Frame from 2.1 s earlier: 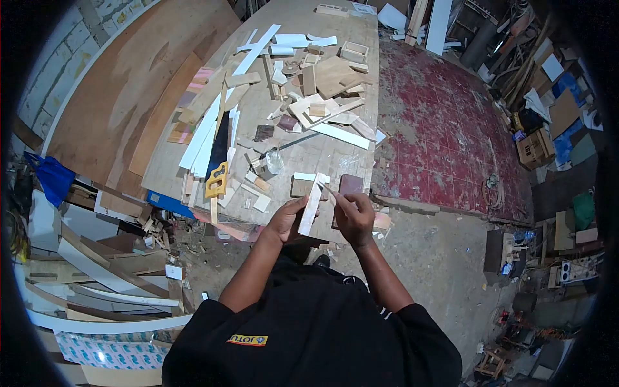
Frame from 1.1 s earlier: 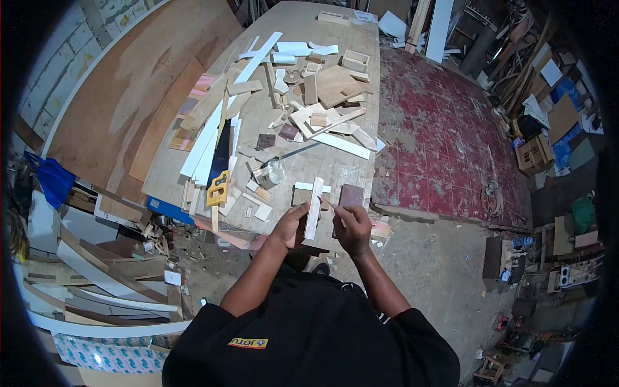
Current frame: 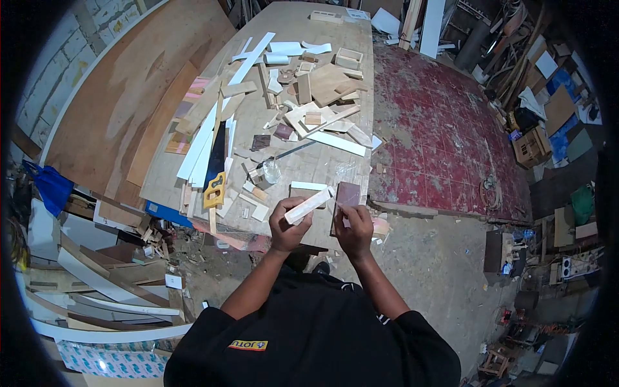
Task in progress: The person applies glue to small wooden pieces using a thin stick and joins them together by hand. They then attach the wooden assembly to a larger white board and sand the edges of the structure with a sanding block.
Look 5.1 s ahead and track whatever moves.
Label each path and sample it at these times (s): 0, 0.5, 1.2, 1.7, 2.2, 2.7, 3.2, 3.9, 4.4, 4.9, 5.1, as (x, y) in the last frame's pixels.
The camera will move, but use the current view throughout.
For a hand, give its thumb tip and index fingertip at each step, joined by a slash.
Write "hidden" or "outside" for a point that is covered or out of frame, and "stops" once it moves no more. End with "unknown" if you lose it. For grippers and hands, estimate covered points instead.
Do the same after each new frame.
small wooden strip with one white face: (308, 206) (314, 205) (313, 204) (315, 202) (313, 199) (315, 198) (315, 198) (311, 197) (311, 197) (306, 193) (305, 198)
thin glue stick: (338, 201) (324, 205) (334, 195) (321, 205) (337, 199) (334, 192) (329, 197) (326, 198) (328, 197) (328, 200) (322, 207)
left hand: (312, 213)/(302, 202) (314, 214)/(305, 203) (316, 213)/(308, 202) (315, 212)/(308, 201) (315, 208)/(307, 200) (316, 207)/(308, 199) (316, 208)/(308, 200) (314, 206)/(304, 198) (313, 206)/(304, 199) (305, 198)/(299, 195) (305, 200)/(305, 199)
right hand: (340, 215)/(341, 207) (332, 222)/(329, 213) (341, 208)/(341, 202) (331, 219)/(330, 213) (341, 206)/(342, 201) (340, 205)/(341, 199) (338, 212)/(338, 206) (329, 216)/(327, 205) (332, 213)/(332, 205) (331, 211)/(335, 207) (327, 207)/(333, 207)

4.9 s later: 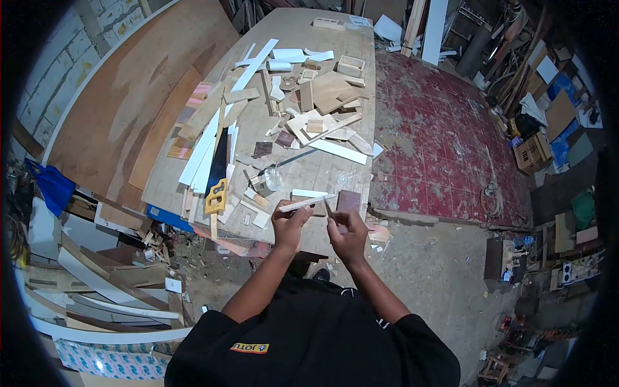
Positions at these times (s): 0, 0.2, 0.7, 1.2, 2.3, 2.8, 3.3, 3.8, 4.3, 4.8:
small wooden strip with one white face: (307, 202) (306, 206) (315, 208) (318, 208) (316, 208) (317, 208) (319, 210) (317, 212) (320, 223) (315, 228)
thin glue stick: (328, 209) (322, 216) (341, 204) (337, 205) (327, 220) (320, 220) (328, 227) (322, 228) (358, 212) (334, 205)
left hand: (306, 207)/(300, 204) (305, 209)/(306, 207) (318, 214)/(309, 210) (321, 216)/(312, 207) (318, 217)/(309, 209) (319, 217)/(310, 208) (321, 219)/(312, 210) (320, 220)/(312, 211) (313, 221)/(320, 212) (307, 223)/(319, 219)
right hand: (331, 219)/(335, 216) (328, 216)/(333, 216) (346, 214)/(349, 209) (343, 216)/(345, 210) (333, 229)/(334, 227) (327, 231)/(329, 227) (330, 237)/(332, 233) (328, 236)/(330, 232) (365, 216)/(367, 211) (346, 210)/(347, 206)

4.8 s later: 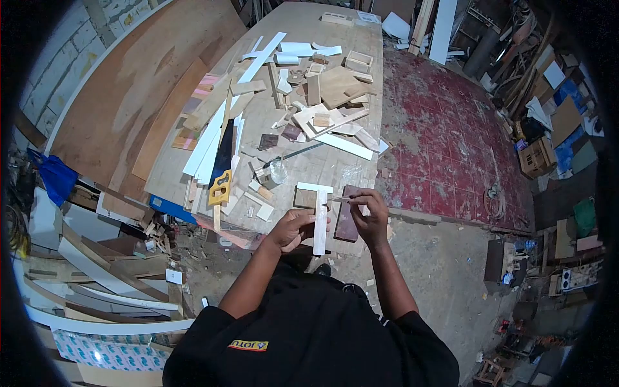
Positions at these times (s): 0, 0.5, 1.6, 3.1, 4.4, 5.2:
small wooden strip with one white face: (321, 222) (318, 220) (313, 211) (306, 197) (321, 213) (321, 214)
thin glue stick: (340, 199) (332, 196) (327, 206) (320, 210) (341, 196) (334, 200)
left hand: (313, 217)/(325, 213) (311, 215)/(321, 215) (305, 204)/(317, 204) (297, 193)/(309, 192) (313, 207)/(329, 208) (313, 208)/(327, 207)
right hand: (353, 205)/(354, 201) (343, 199)/(344, 197) (339, 206)/(340, 204) (331, 219)/(332, 214) (346, 202)/(350, 201) (344, 210)/(347, 207)

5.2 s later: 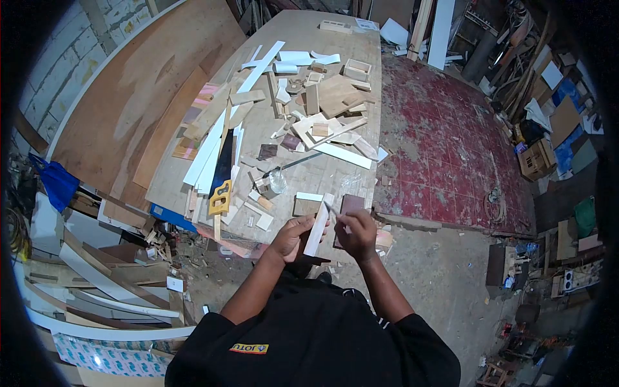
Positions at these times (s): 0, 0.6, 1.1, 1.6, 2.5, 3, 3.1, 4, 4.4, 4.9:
small wooden strip with one white face: (319, 224) (319, 223) (317, 221) (318, 222) (318, 227) (317, 227) (317, 227) (314, 226) (308, 216) (304, 214)
thin glue stick: (332, 211) (337, 205) (327, 218) (332, 216) (331, 227) (333, 214) (333, 214) (338, 211) (317, 244) (333, 227)
left hand: (311, 219)/(325, 218) (311, 215)/(323, 217) (310, 214)/(323, 217) (311, 214)/(323, 218) (311, 222)/(322, 223) (310, 221)/(323, 220) (310, 221)/(323, 221) (307, 218)/(320, 221) (301, 211)/(314, 211) (303, 216)/(301, 203)
right hand: (341, 221)/(344, 218) (346, 219)/(348, 216) (340, 226)/(341, 223) (342, 219)/(343, 216) (340, 230)/(342, 225) (342, 228)/(342, 223) (341, 229)/(341, 224) (347, 221)/(348, 217) (328, 251)/(328, 246) (339, 239)/(340, 233)

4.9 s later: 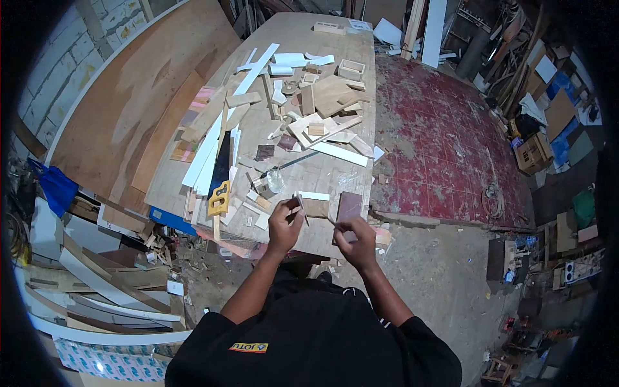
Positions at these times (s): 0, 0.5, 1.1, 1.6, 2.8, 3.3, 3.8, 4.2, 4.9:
small wooden strip with one white face: (302, 209) (317, 209) (304, 202) (308, 199) (318, 200) (323, 205) (308, 211) (316, 223) (306, 216)
thin glue stick: (331, 221) (335, 217) (335, 217) (338, 210) (339, 207) (341, 211) (356, 215) (348, 202) (329, 221)
left hand: (301, 211)/(299, 199) (312, 219)/(312, 205) (304, 212)/(302, 197) (306, 210)/(304, 195) (314, 212)/(313, 199) (318, 216)/(317, 202) (302, 206)/(311, 205) (312, 217)/(328, 219) (300, 209)/(313, 212)
right hand: (337, 233)/(337, 227) (339, 224)/(339, 219) (343, 223)/(344, 219) (346, 219)/(346, 215) (349, 214)/(348, 212) (348, 214)/(348, 213) (353, 218)/(357, 212) (359, 211)/(360, 207) (341, 227)/(341, 223)

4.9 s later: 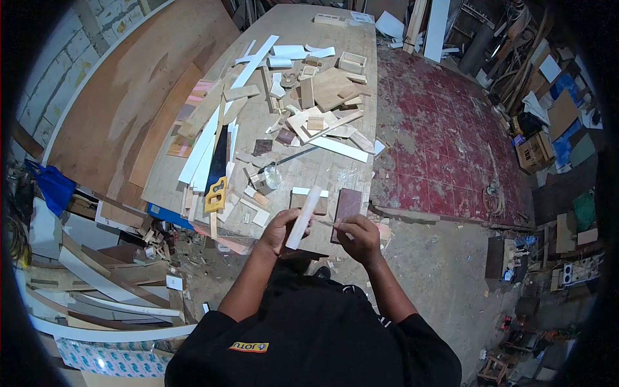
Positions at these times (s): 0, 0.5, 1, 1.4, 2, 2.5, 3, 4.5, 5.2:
small wooden strip with one white face: (304, 217) (257, 221) (235, 208) (279, 207) (308, 212) (307, 207) stops
thin glue stick: (327, 223) (305, 200) (276, 212) hidden hidden hidden hidden hidden hidden
left hand: (297, 210)/(311, 212) (248, 218)/(256, 212) (229, 206)/(235, 200) (274, 214)/(279, 202) (302, 215)/(304, 205) (290, 210)/(292, 198) (291, 208)/(291, 201) (292, 208)/(292, 201) (297, 206)/(288, 194)
right hand: (339, 229)/(339, 225) (313, 204)/(314, 202) (274, 211)/(276, 208) (295, 203)/(297, 195) (324, 220)/(322, 215) (327, 213)/(326, 207) (325, 209)/(325, 206) (326, 212)/(328, 207) (322, 208)/(330, 205)

